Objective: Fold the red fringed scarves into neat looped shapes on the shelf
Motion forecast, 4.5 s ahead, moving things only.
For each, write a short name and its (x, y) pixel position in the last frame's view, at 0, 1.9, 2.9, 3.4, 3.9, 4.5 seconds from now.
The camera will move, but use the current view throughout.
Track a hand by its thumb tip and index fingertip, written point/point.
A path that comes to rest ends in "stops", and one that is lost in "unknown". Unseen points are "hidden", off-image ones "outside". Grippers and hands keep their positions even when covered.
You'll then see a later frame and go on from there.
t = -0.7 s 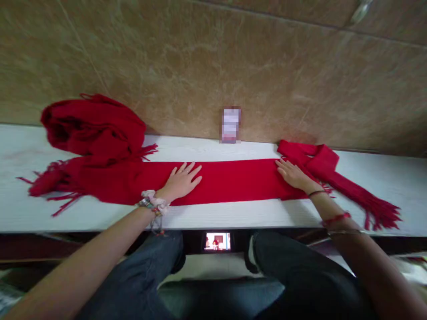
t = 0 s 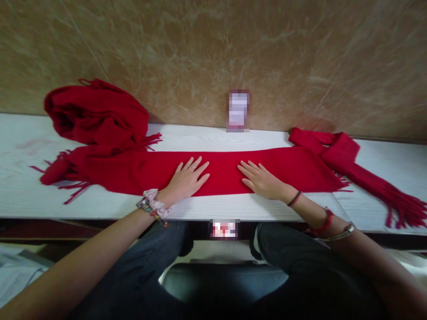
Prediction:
long flat red fringed scarf: (212, 172) (191, 172) (192, 171) (194, 169) (193, 174) (197, 173)
left hand: (207, 175)/(208, 163) (157, 194)/(169, 185) (162, 187)/(173, 187) (153, 194)/(170, 194) (187, 155)/(190, 153) (199, 156)/(199, 156)
right hand: (243, 182)/(237, 170) (192, 197)/(189, 193) (191, 190)/(193, 194) (190, 197)/(184, 196) (187, 196)/(189, 200) (196, 196)/(195, 198)

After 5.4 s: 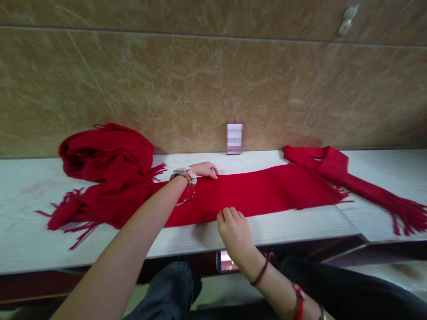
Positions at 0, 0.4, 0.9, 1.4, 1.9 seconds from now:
long flat red fringed scarf: (215, 197) (230, 181) (293, 181) (277, 197) (238, 194)
left hand: (218, 180)/(217, 178) (232, 154)/(230, 151) (303, 147)/(303, 147) (300, 163)/(297, 165) (264, 162)/(263, 163)
right hand: (221, 220)/(220, 222) (250, 197)/(246, 200) (347, 182)/(336, 183) (342, 195)/(326, 186) (290, 198)/(279, 188)

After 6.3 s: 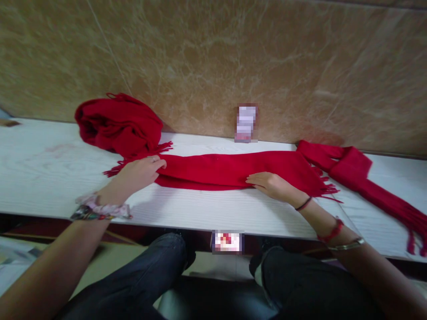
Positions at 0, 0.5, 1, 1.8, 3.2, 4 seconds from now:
right hand: (252, 185)/(243, 183) (250, 191)/(241, 187) (245, 191)/(235, 184) (247, 187)/(238, 182) stops

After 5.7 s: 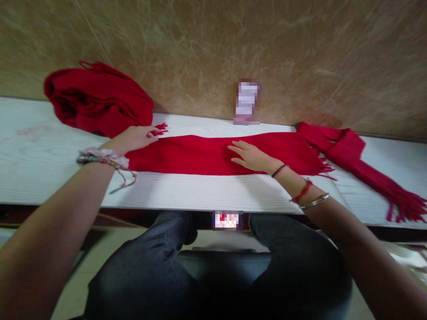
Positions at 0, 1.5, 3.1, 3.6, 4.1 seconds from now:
right hand: (231, 160)/(227, 148) (229, 162)/(225, 152) (224, 172)/(217, 170) (218, 178)/(208, 172) (219, 177)/(209, 173)

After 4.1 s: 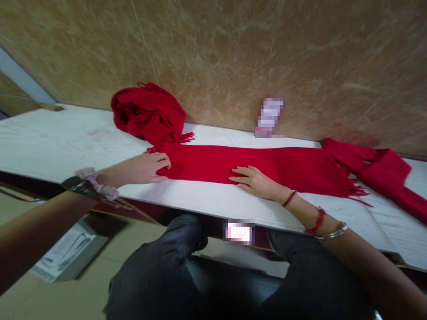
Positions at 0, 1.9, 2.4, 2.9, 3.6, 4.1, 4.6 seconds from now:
long flat red fringed scarf: (237, 162) (240, 160) (240, 160) (238, 162) (225, 158) (224, 154) (220, 152)
right hand: (238, 185)/(229, 180) (217, 171)/(216, 174) (218, 170)/(218, 170) (216, 183)/(214, 184) (171, 151)/(171, 150) (170, 148)/(168, 145) (167, 143)/(165, 138)

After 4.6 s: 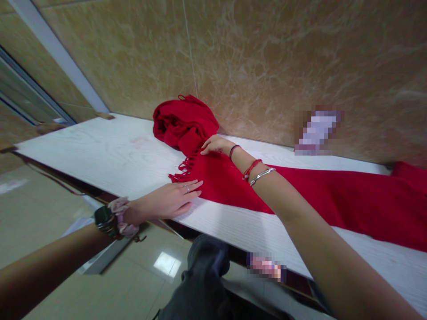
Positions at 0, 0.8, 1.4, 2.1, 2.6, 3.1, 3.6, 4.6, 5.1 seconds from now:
long flat red fringed scarf: (287, 181) (281, 185) (290, 182) (304, 195) stops
left hand: (192, 202)/(201, 195) (191, 200)/(198, 198) (198, 185)/(202, 185) (225, 174)/(228, 164) (234, 172)/(236, 161) (263, 191)/(258, 173) (268, 189)/(266, 173) (271, 184)/(264, 169) (274, 180)/(266, 165)
right hand: (202, 154)/(199, 149) (208, 150)/(203, 150) (213, 156)/(210, 151) (240, 176)/(242, 162) (287, 177)/(289, 167) (274, 198)/(277, 181) (280, 194)/(280, 176) (297, 182)/(298, 170) (322, 182)/(325, 168)

